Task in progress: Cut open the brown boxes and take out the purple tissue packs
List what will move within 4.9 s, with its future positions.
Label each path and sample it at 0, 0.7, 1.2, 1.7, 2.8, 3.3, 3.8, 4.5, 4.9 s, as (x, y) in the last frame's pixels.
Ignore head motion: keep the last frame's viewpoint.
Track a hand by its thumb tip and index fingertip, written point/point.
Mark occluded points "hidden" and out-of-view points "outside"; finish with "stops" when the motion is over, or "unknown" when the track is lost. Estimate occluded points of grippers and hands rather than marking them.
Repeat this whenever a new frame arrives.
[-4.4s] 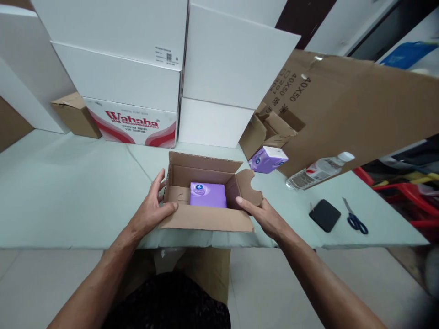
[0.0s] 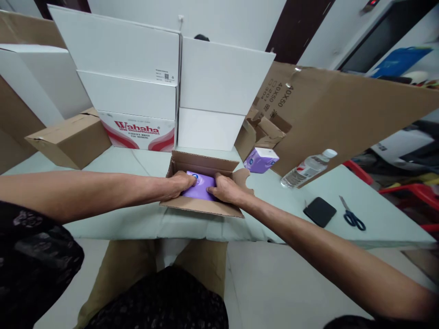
brown cardboard box: (204, 190) (204, 190) (204, 190) (204, 190) (204, 190) (204, 190) (256, 171) (294, 180) (288, 177)
purple tissue pack: (200, 186) (203, 167) (215, 154) (215, 167) (211, 163) (160, 167) (126, 170) (165, 180) (176, 184)
left hand: (200, 181)/(192, 178) (198, 153)/(197, 156) (195, 131)/(202, 135) (175, 160)/(189, 150) (178, 158)/(184, 144) unknown
right hand: (209, 188)/(212, 184) (221, 198)/(221, 175) (227, 176)/(244, 144) (222, 193)/(245, 163) (223, 201)/(249, 169) (238, 202)/(239, 188) (272, 198)/(274, 197) (299, 198)/(300, 203) (296, 193)/(296, 197)

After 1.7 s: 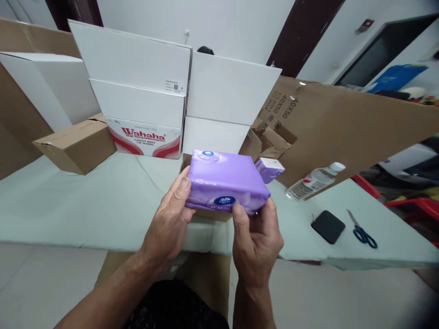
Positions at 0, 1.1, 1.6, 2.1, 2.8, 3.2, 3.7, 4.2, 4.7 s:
brown cardboard box: (209, 214) (209, 214) (209, 214) (266, 184) (301, 193) (294, 190) (280, 174) (274, 166) (274, 166)
purple tissue pack: (226, 182) (223, 180) (168, 179) (131, 179) (169, 191) (180, 195) (190, 198) (222, 224) (295, 210)
right hand: (233, 210)/(259, 179) (236, 219)/(266, 188) (246, 217)/(246, 201) (282, 214)/(283, 212) (307, 213)/(308, 218) (303, 207)/(303, 211) (284, 188)/(286, 188) (248, 215)/(241, 194) (304, 211)/(297, 202)

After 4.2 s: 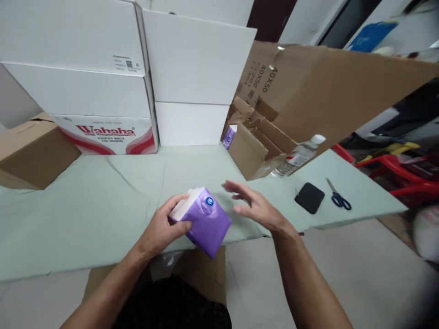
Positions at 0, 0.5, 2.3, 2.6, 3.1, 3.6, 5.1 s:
purple tissue pack: (204, 220) (282, 188) (256, 174) stops
brown cardboard box: (36, 154) (36, 154) (14, 166) (85, 200) (124, 201) (120, 200) (106, 201)
white utility knife: (241, 196) (241, 196) (241, 196) (241, 196) (231, 191) (207, 183) (153, 186)
left hand: (192, 222)/(191, 197) (195, 228)/(194, 213) (18, 181)/outside (80, 230)/(63, 184) (122, 196)/(117, 170) (126, 202)/(129, 174) (128, 200)/(131, 175)
right hand: (228, 207)/(223, 184) (286, 190)/(280, 180) unknown

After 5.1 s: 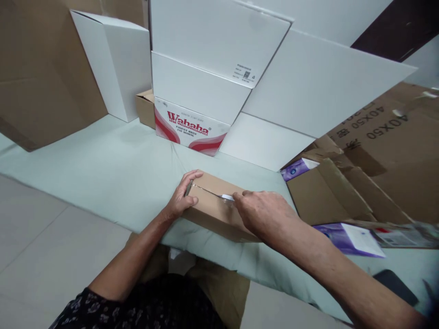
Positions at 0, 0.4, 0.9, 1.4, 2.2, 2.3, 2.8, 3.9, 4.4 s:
brown cardboard box: (219, 207) (222, 207) (229, 209) (228, 208) (230, 209) (231, 209) (226, 208) (228, 215) (233, 209)
white utility knife: (226, 196) (234, 200) (234, 200) (247, 206) (286, 225) (295, 240) (282, 230) (293, 231) (293, 231)
left hand: (198, 198)/(201, 174) (197, 196)/(199, 174) (212, 222)/(218, 183) (213, 221)/(221, 185) (211, 220)/(219, 184) (211, 219)/(219, 184) (208, 213)/(209, 184) (185, 213)/(190, 217) (185, 226)/(196, 228)
right hand: (247, 204)/(241, 208) (256, 209)/(250, 213) (250, 209)/(247, 211) (262, 210)/(260, 217) (296, 230)/(285, 232) (301, 242)/(291, 244) (288, 238)/(286, 239) (273, 262)/(263, 252) (247, 202)/(253, 186)

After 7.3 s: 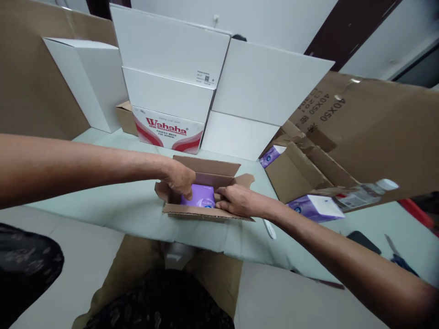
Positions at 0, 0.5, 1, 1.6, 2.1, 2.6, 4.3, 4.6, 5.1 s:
brown cardboard box: (204, 190) (206, 193) (206, 193) (206, 193) (206, 193) (206, 193) (206, 193) (206, 193) (217, 192)
purple tissue pack: (200, 196) (198, 200) (200, 192) (202, 188) (207, 175) (232, 168) (176, 155) (176, 161) (176, 169)
left hand: (192, 196)/(182, 189) (202, 195)/(195, 193) unknown
right hand: (217, 203)/(219, 204) (208, 204)/(211, 196) (208, 195)/(212, 185) (211, 191)/(217, 174) (235, 196)/(237, 170) (234, 191)/(259, 146) (259, 214)/(270, 188) (239, 216)/(234, 197) (246, 216)/(238, 210)

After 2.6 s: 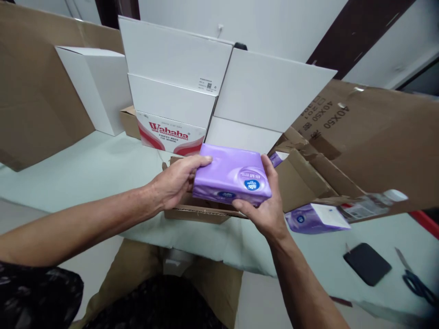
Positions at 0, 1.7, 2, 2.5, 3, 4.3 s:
brown cardboard box: (200, 207) (200, 207) (200, 207) (216, 198) outside (332, 207)
purple tissue pack: (232, 175) (175, 161) (176, 167) (176, 175) (176, 181) (216, 210)
left hand: (211, 155)/(220, 158) (141, 162)/(151, 126) unknown
right hand: (232, 199)/(259, 153) (259, 223)/(270, 196) (239, 224)/(233, 204) (246, 224)/(238, 218) outside (332, 228)/(328, 226)

